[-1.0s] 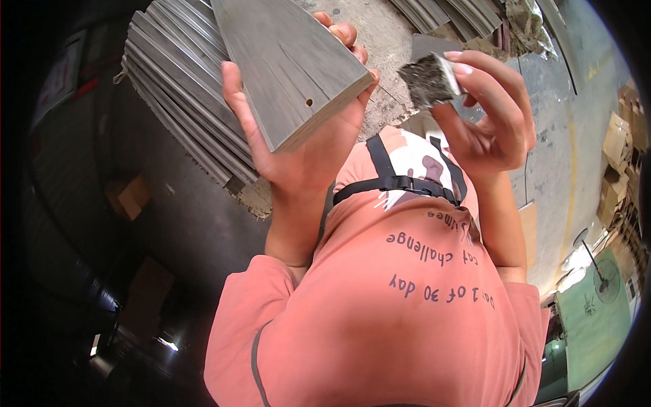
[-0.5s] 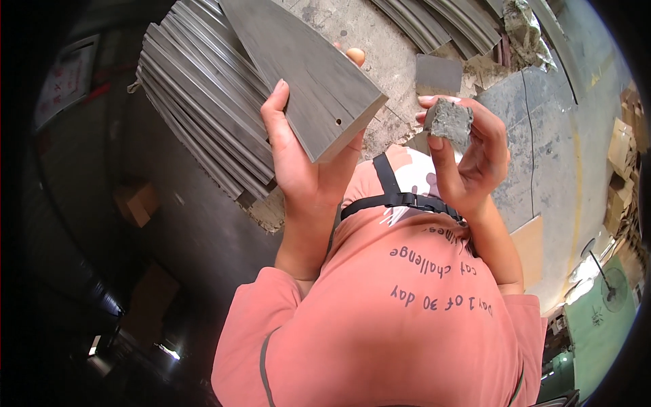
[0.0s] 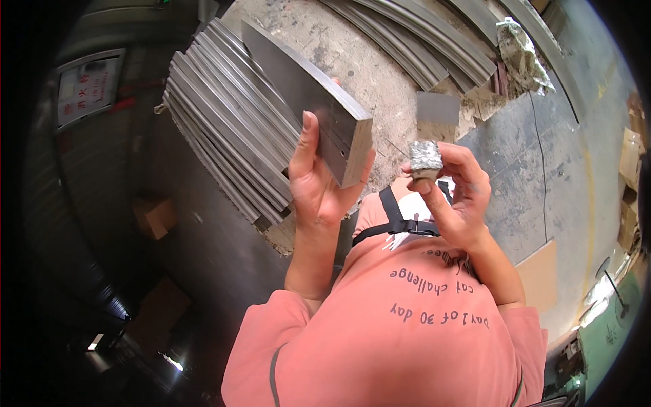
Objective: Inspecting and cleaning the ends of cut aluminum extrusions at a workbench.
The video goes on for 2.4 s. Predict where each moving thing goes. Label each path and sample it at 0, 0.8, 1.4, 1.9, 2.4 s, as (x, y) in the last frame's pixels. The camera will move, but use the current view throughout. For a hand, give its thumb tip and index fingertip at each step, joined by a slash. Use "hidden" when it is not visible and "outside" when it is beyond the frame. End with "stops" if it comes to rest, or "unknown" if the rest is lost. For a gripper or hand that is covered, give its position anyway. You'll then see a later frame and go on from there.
long gray profiled molding strip: (310, 94) (321, 76) (307, 99) (310, 102) (303, 111)
small scraper with gray putty: (425, 161) (495, 77) (458, 89) (416, 167) (435, 84)
left hand: (302, 119)/(330, 83) (348, 90)/(354, 100) (341, 128)/(354, 135) (344, 130)/(364, 131) (341, 123)/(350, 136)
right hand: (415, 182)/(424, 149) (495, 94)/(489, 72) (466, 101)/(450, 63) (442, 176)/(407, 133) (439, 101)/(433, 81)

